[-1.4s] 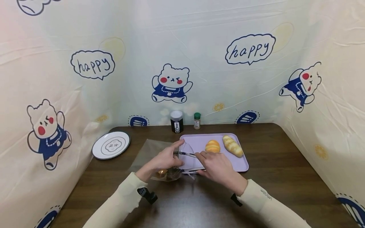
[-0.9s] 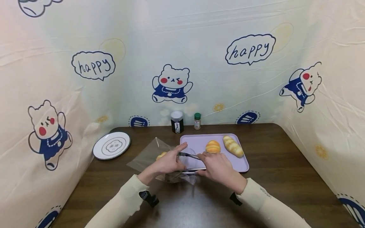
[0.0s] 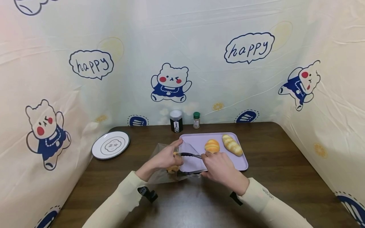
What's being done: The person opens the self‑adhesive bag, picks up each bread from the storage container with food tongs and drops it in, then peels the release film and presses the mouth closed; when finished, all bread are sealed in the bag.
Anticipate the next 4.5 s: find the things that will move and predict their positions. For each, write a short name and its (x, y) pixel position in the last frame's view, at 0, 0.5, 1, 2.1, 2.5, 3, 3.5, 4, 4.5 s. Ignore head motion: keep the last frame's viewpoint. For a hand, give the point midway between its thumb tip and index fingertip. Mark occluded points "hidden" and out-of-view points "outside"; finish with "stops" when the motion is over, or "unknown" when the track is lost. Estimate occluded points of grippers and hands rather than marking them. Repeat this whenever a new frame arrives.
black-tipped metal tongs: (194, 163) (190, 166) (190, 167) (199, 161) (206, 158) (217, 148) (226, 145) (230, 149) (230, 149)
golden-brown bread: (172, 165) (166, 171) (164, 173) (165, 172) (162, 173) (159, 173) (157, 171) (160, 169) (160, 168)
left hand: (178, 151) (183, 153) (184, 154) (178, 155) (175, 155) (173, 155) (172, 153) (172, 150) (173, 150)
right hand: (198, 168) (193, 168) (191, 169) (201, 164) (208, 161) (220, 152) (231, 148) (234, 151) (233, 153)

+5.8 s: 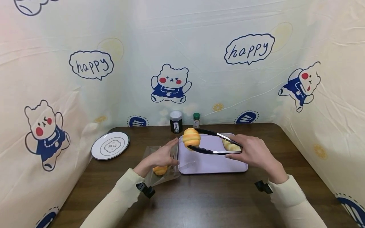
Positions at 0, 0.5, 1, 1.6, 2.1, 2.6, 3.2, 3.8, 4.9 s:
black-tipped metal tongs: (216, 142) (207, 151) (207, 154) (209, 154) (204, 158) (197, 160) (195, 160) (198, 162) (192, 162)
round orange-striped bun: (191, 138) (182, 149) (182, 153) (186, 155) (181, 159) (178, 163) (176, 162) (176, 164) (167, 169)
right hand: (222, 147) (213, 154) (212, 156) (215, 156) (208, 159) (202, 161) (199, 161) (203, 164) (196, 163)

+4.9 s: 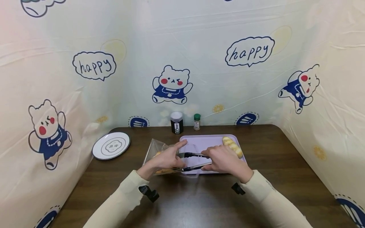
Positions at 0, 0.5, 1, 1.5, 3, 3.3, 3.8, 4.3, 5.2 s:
black-tipped metal tongs: (193, 161) (193, 161) (198, 160) (209, 153) (243, 149) (249, 153) (250, 155) (250, 155) (240, 156)
long pale twisted bread: (233, 146) (233, 146) (233, 146) (233, 146) (233, 146) (233, 146) (230, 145) (229, 144) (213, 145)
right hand: (197, 163) (197, 163) (202, 160) (214, 155) (247, 155) (253, 159) (255, 162) (255, 163) (246, 159)

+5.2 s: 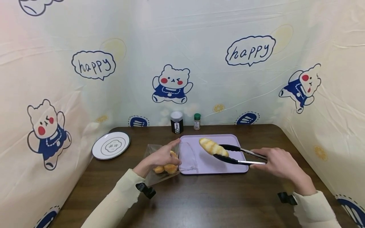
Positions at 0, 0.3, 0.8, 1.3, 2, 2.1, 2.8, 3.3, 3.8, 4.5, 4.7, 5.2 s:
black-tipped metal tongs: (240, 156) (236, 158) (227, 159) (218, 158) (209, 160) (209, 160) (207, 158) (206, 159) (204, 156) (202, 156) (203, 157) (206, 157)
long pale twisted bread: (214, 148) (207, 153) (200, 157) (192, 157) (186, 157) (186, 158) (185, 155) (184, 157) (182, 155) (180, 154) (180, 154) (177, 153)
right hand: (246, 160) (243, 161) (233, 160) (223, 160) (216, 161) (216, 161) (213, 160) (211, 160) (209, 159) (207, 159) (207, 159) (211, 160)

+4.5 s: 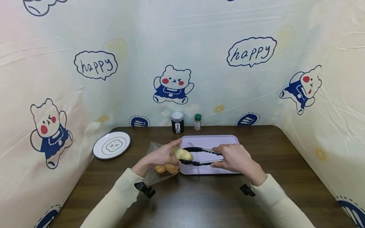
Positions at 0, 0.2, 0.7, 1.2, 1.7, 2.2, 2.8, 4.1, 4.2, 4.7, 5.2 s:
long pale twisted bread: (181, 154) (181, 154) (179, 153) (180, 154) (181, 153) (181, 152) (179, 152) (174, 148) (174, 148) (176, 151) (172, 148)

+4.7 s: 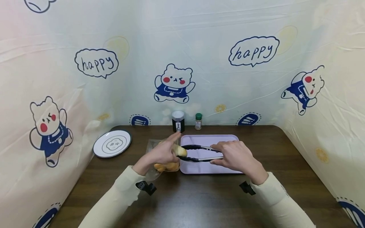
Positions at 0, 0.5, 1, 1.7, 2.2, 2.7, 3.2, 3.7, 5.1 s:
black-tipped metal tongs: (201, 154) (201, 152) (199, 153) (202, 152) (199, 152) (198, 152) (205, 152) (223, 146) (259, 147)
long pale twisted bread: (177, 150) (173, 147) (172, 148) (177, 152) (170, 149) (170, 150) (172, 149) (174, 149) (170, 146)
left hand: (175, 146) (178, 150) (179, 150) (175, 149) (179, 150) (176, 148) (174, 147) (173, 147) (167, 142)
right hand: (206, 156) (205, 155) (204, 155) (206, 154) (203, 154) (202, 154) (210, 154) (229, 148) (260, 159)

